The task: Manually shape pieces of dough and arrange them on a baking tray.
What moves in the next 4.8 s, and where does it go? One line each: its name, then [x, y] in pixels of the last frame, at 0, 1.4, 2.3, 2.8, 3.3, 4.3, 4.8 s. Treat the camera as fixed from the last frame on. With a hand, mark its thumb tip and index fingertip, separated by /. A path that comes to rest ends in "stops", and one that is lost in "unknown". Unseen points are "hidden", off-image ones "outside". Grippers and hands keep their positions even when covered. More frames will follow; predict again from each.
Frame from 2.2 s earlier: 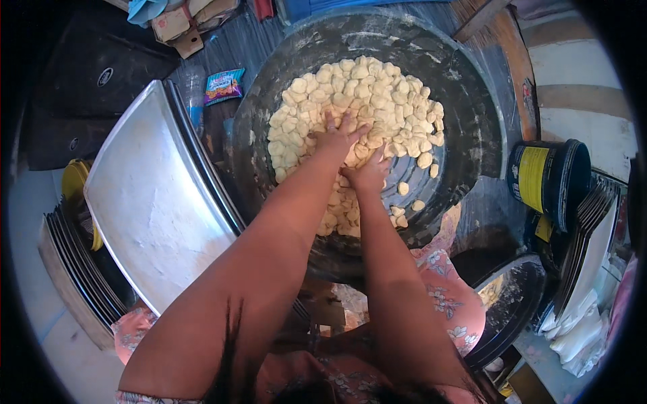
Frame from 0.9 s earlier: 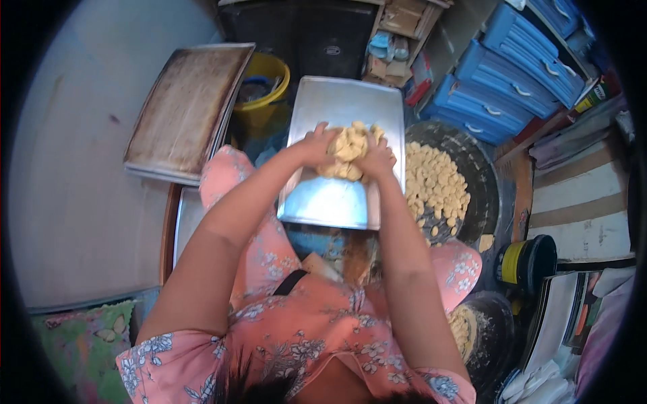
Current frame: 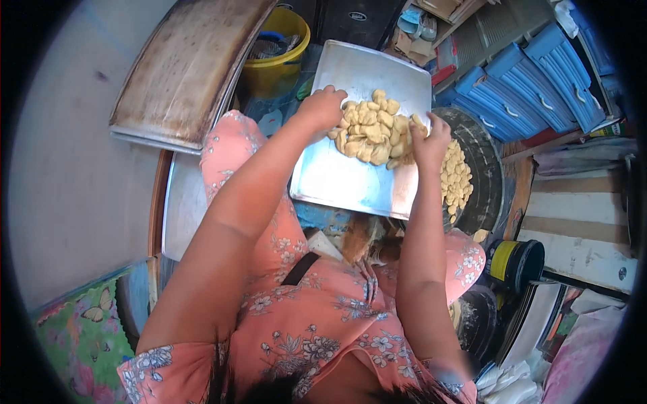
left hand: [341, 113]/[344, 97] [342, 56]/[342, 49] [377, 66]/[380, 60] [398, 74]/[402, 66] [362, 84]/[366, 78] [358, 73]/[362, 68] [378, 81]/[382, 77]
right hand: [413, 123]/[429, 111] [367, 68]/[373, 55] [401, 76]/[408, 69] [410, 82]/[415, 73] [398, 110]/[399, 100] [389, 78]/[391, 73] [401, 83]/[401, 79]

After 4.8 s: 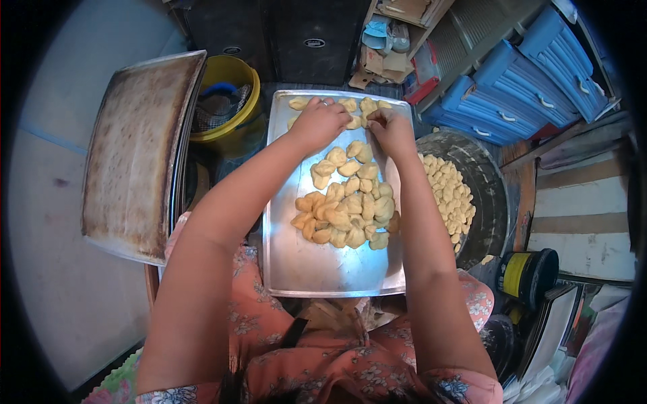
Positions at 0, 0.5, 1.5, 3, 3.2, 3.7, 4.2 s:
small dough piece: hidden hidden hidden [373, 164] [392, 153] [388, 140] [391, 143]
left hand: [343, 126]/[348, 119] [358, 160]/[358, 149] [302, 125]/[300, 110] [331, 150]/[341, 133] [350, 151]/[359, 134] [316, 174]/[313, 164] [299, 169]/[297, 154]
right hand: [372, 121]/[371, 115] [388, 124]/[388, 116] [322, 145]/[328, 129] [378, 155]/[383, 145] [385, 150]/[393, 137] [375, 144]/[389, 130] [328, 171]/[325, 163]

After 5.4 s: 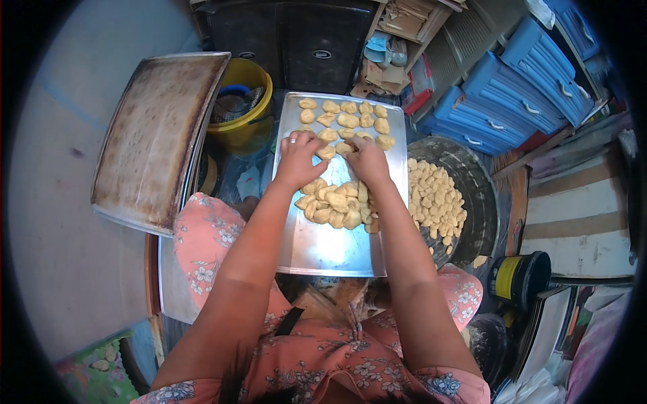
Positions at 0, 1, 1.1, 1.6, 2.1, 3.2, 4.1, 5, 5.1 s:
left hand: [326, 160]/[322, 145] [358, 151]/[358, 147] [357, 148]/[358, 147] [321, 178]/[319, 166] [300, 182]/[301, 171] [334, 168]/[339, 155] [349, 207]/[349, 202] [313, 180]/[314, 165] [326, 187]/[329, 172]
right hand: [343, 155]/[350, 141] [380, 156]/[389, 147] [379, 163]/[388, 150] [377, 158]/[393, 149] [327, 202]/[328, 194] [377, 166]/[384, 156] [364, 204]/[364, 190] [344, 171]/[343, 165] [351, 166]/[353, 158]

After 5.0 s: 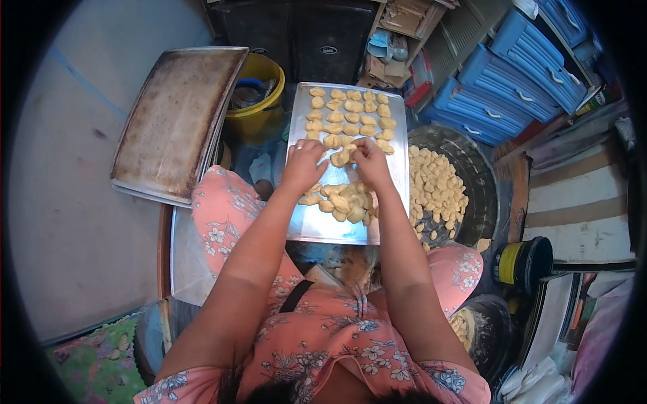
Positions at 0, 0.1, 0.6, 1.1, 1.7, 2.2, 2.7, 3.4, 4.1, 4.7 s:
small dough piece: hidden hidden hidden [372, 162] [392, 166] [384, 161] stops
left hand: [324, 159]/[325, 146] [336, 166]/[338, 152] [353, 161]/[358, 154] [358, 163]/[363, 153] [357, 163]/[360, 161] [332, 149]/[335, 142] [306, 173]/[306, 168] [328, 173]/[331, 165] [343, 175]/[347, 170] [372, 184]/[374, 178]
right hand: [352, 151]/[351, 146] [358, 146]/[359, 139] [368, 169]/[376, 157] [367, 171]/[373, 158] [393, 169]/[391, 163] [389, 162]/[389, 152] [371, 176]/[372, 173] [368, 172]/[373, 163] [369, 175]/[376, 169] [389, 175]/[390, 169]

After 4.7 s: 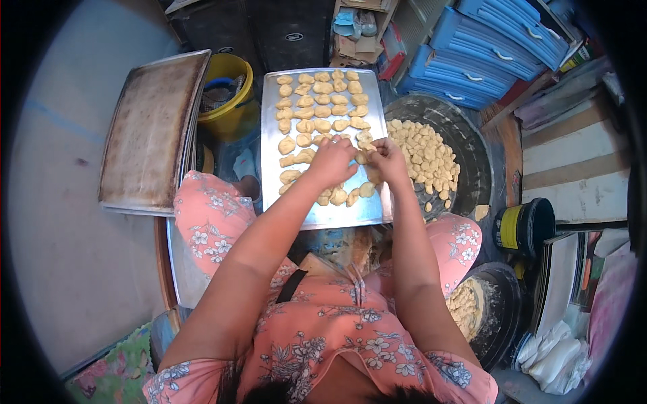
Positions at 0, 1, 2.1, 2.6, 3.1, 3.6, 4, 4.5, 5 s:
heap of dough pieces: [339, 190] [316, 184] [351, 186] [359, 187] [356, 181] [317, 189] [259, 190] [251, 192] [249, 194]
left hand: [352, 163]/[353, 156] [294, 192]/[297, 179] [336, 180]/[337, 171] [351, 189]/[352, 166] [352, 182]/[346, 159] [314, 161]/[319, 161] [251, 161]/[263, 158] [242, 165]/[257, 162] [241, 166]/[255, 163]
right hand: [369, 151]/[369, 145] [329, 188]/[332, 170] [357, 179]/[356, 156] [360, 190]/[366, 170] [363, 177]/[362, 163] [361, 155]/[358, 153] [350, 174]/[356, 157] [349, 179]/[352, 160] [330, 172]/[329, 163]

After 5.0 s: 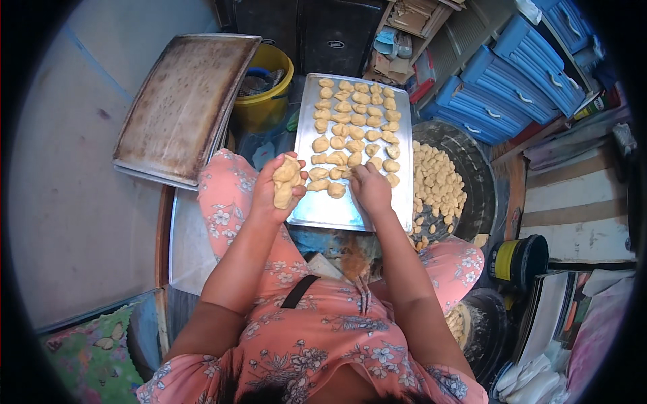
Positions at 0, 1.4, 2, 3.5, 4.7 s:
heap of dough pieces: [286, 181] [295, 188] [299, 189] [323, 203] [317, 199]
left hand: [280, 153]/[292, 154] [293, 162]/[306, 164] [297, 163]/[310, 166] [320, 184]/[333, 184] [315, 179]/[325, 182]
right hand: [355, 179]/[356, 170] [321, 194]/[327, 184] [356, 200]/[355, 194] [357, 199]/[359, 186] [393, 157]/[398, 145]

